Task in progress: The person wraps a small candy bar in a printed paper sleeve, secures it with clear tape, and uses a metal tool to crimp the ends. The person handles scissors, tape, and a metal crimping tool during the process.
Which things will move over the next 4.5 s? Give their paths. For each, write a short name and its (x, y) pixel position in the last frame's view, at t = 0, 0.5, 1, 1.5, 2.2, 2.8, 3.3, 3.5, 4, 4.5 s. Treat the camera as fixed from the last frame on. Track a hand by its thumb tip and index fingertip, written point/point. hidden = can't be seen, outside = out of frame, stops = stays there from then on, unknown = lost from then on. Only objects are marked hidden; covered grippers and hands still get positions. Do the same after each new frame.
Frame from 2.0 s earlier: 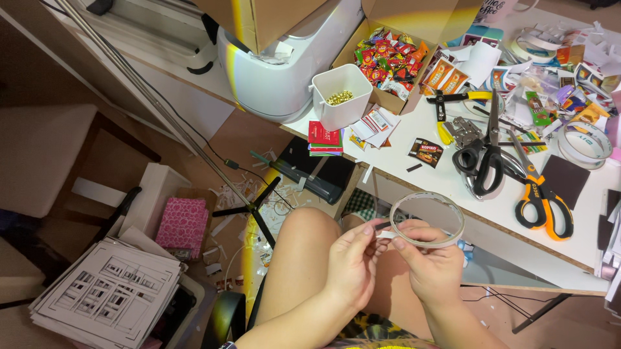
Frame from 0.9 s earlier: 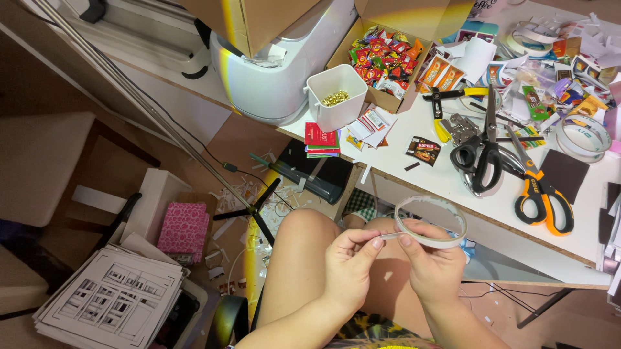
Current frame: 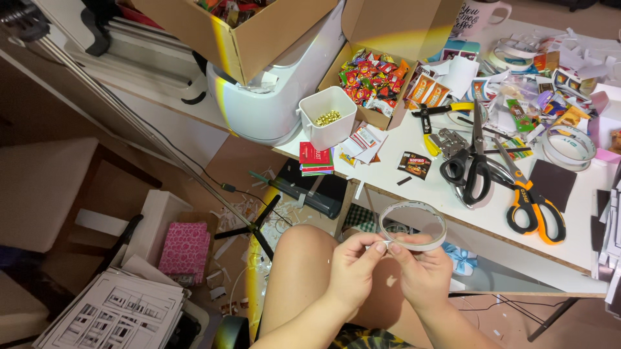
white tape roll: (412, 226) (502, 181) (516, 161) stops
small black strip: (374, 230) (372, 221) (379, 231) (366, 265) (372, 254) (374, 257) (372, 264) (374, 259) (371, 260) (369, 264)
left hand: (383, 244)/(386, 243) (370, 222)/(375, 218) (378, 235)/(375, 211) (364, 258)/(367, 270) (367, 254)/(370, 247) (370, 258)/(371, 254) (369, 263)/(369, 262) (371, 258)/(370, 252) (366, 262)/(359, 245) (365, 268)/(361, 251)
right hand: (393, 248)/(401, 241) (475, 200)/(480, 197) (419, 229)/(412, 223) (372, 253)/(371, 257) (379, 250)/(377, 256) (382, 255)/(372, 259) (374, 258)/(373, 265) (378, 253)/(375, 260) (390, 245)/(379, 248) (373, 261)/(371, 267)

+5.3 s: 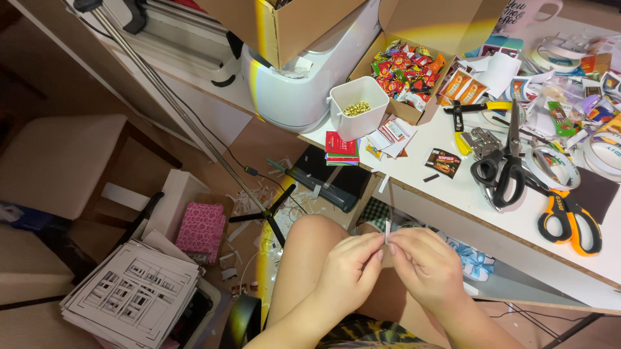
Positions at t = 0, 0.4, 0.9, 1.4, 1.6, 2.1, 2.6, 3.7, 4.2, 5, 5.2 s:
dark printed paper candy sleeve with white back: (442, 162) (442, 162) (442, 162) (442, 162) (442, 162) (442, 162) (442, 162) (442, 162) (453, 159) (431, 213) (428, 220)
small black strip: (387, 234) (386, 240) (386, 240) (389, 244) (385, 246) (398, 249) (409, 257) (431, 254) (470, 225) (442, 217) (434, 223)
left hand: (380, 251)/(387, 239) (380, 252)/(383, 247) (381, 254)/(384, 252) (384, 255)/(386, 253) (380, 251)/(384, 252) (389, 253)/(391, 256) (400, 259)/(402, 261) (415, 234)/(423, 246) (451, 170)/(445, 154) (416, 212)/(429, 201) (409, 219)/(420, 207)
right hand: (394, 244)/(390, 243) (389, 250)/(388, 248) (389, 251)/(386, 249) (396, 248)/(394, 253) (410, 245)/(403, 246) (415, 250)/(413, 233) (418, 256)/(418, 253) (444, 262)/(437, 259) (480, 237)/(485, 231) (446, 226)/(448, 230) (439, 231)/(442, 239)

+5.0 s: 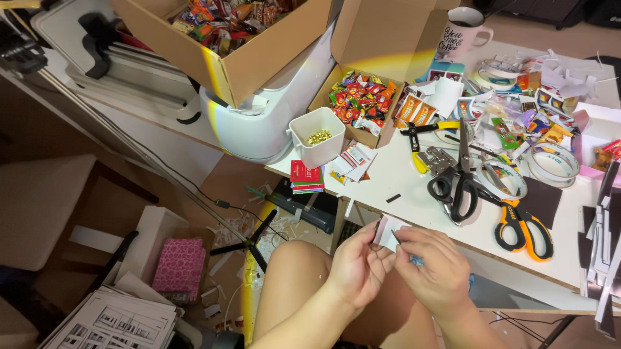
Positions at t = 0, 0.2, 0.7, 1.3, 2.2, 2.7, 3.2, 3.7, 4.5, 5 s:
dark printed paper candy sleeve with white back: (390, 233) (386, 240) (378, 241) (376, 248) (375, 265) (368, 255) (381, 278) (353, 249) (348, 260) (346, 259)
small black strip: (396, 237) (388, 243) (373, 245) (373, 246) (372, 260) (375, 269) (378, 277) (353, 250) hidden hidden
left hand: (376, 233)/(387, 221) (370, 241)/(380, 228) (368, 249)/(381, 234) (369, 257)/(381, 242) (365, 264)/(383, 254) (373, 261)/(369, 260) (361, 282)/(362, 289) (344, 265)/(352, 269) (343, 272)/(348, 273) (343, 271)/(350, 273)
right hand: (400, 245)/(402, 249) (393, 251)/(396, 259) (377, 253)/(379, 257) (375, 267)/(374, 254) (383, 259)/(383, 256) (378, 258)/(374, 258) (380, 268)/(371, 267) (361, 272)/(358, 264) (359, 271)/(351, 271) (356, 271)/(354, 270)

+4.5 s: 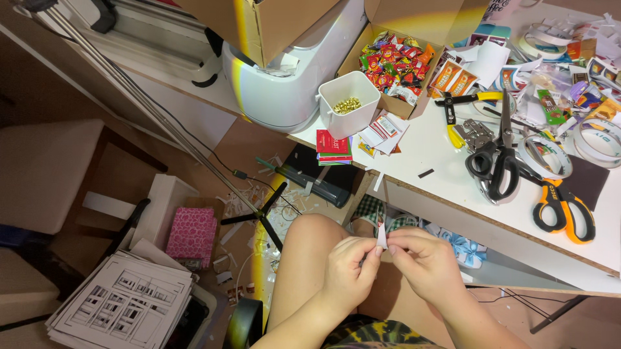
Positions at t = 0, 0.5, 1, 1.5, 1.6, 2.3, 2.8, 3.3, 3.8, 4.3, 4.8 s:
dark printed paper candy sleeve with white back: (381, 236) (380, 234) (386, 230) (381, 233) (385, 234) (372, 225) (372, 237) (379, 245) (387, 236) (385, 231) (380, 232)
small black strip: hidden hidden hidden (385, 231) (383, 230) (368, 225) (369, 235) (381, 251) (382, 245) (382, 240) hidden
left hand: (378, 247)/(383, 248) (378, 247)/(384, 249) (380, 248)/(385, 250) (379, 248)/(384, 249) (383, 248)/(387, 251) (352, 230)/(359, 233) (354, 230)/(354, 238) (361, 228)/(372, 248) (382, 249)/(382, 245) (370, 236)/(368, 239) (369, 239)/(366, 249)
right hand: (391, 247)/(382, 246) (388, 247)/(385, 245) (391, 246)/(389, 248) (396, 248)/(394, 255) (396, 246)/(392, 250) (407, 247)/(408, 253) (387, 258)/(389, 248) (388, 256)/(390, 253) (391, 248)/(391, 247) (389, 252)/(389, 250) (391, 256)/(388, 237)

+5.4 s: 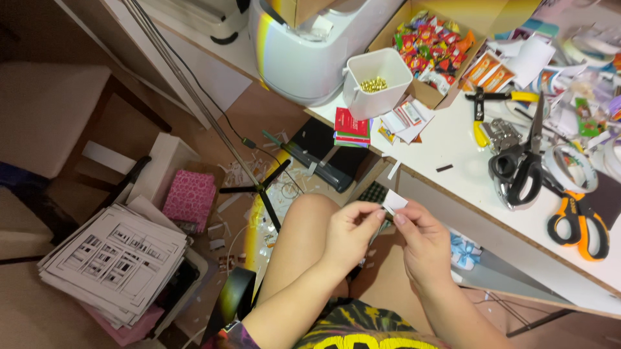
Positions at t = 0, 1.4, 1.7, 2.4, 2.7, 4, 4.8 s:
dark printed paper candy sleeve with white back: (393, 204) (352, 175) (347, 140) (326, 126) (345, 156) (359, 173) (353, 174)
left hand: (382, 213)/(382, 209) (348, 184)/(352, 178) (344, 149)/(347, 142) (307, 130)/(311, 126) (324, 149)/(321, 144) (350, 186)/(350, 160) (345, 184)/(346, 162)
right hand: (397, 217)/(396, 214) (356, 183)/(355, 180) (354, 145)/(350, 143) (371, 183)/(367, 188) (359, 184)/(351, 167) (373, 170)/(372, 157) (366, 176)/(367, 160)

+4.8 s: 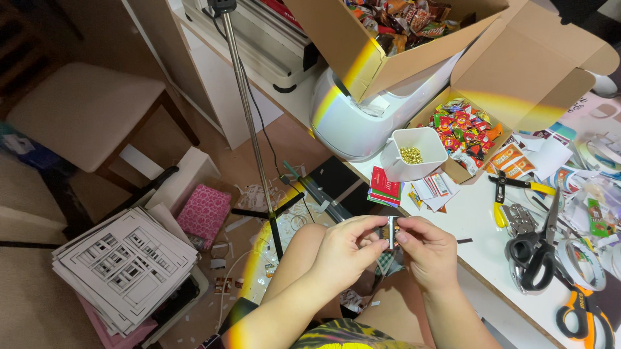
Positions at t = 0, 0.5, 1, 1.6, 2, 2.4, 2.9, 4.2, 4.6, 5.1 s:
left hand: (385, 243)/(389, 223) (384, 238)/(379, 221) (382, 234)/(385, 228) (382, 234)/(385, 226) (389, 242)/(392, 233) (381, 236)/(380, 212) (383, 235)/(382, 213) (392, 243)/(393, 225) (396, 241)/(392, 217) (392, 227)/(384, 232)
right hand: (398, 235)/(401, 221) (399, 235)/(400, 224) (395, 235)/(397, 225) (394, 236)/(397, 227) (399, 228)/(404, 213) (395, 247)/(402, 220) (393, 242)/(396, 233) (401, 233)/(405, 227) (394, 241)/(404, 222) (398, 239)/(406, 213)

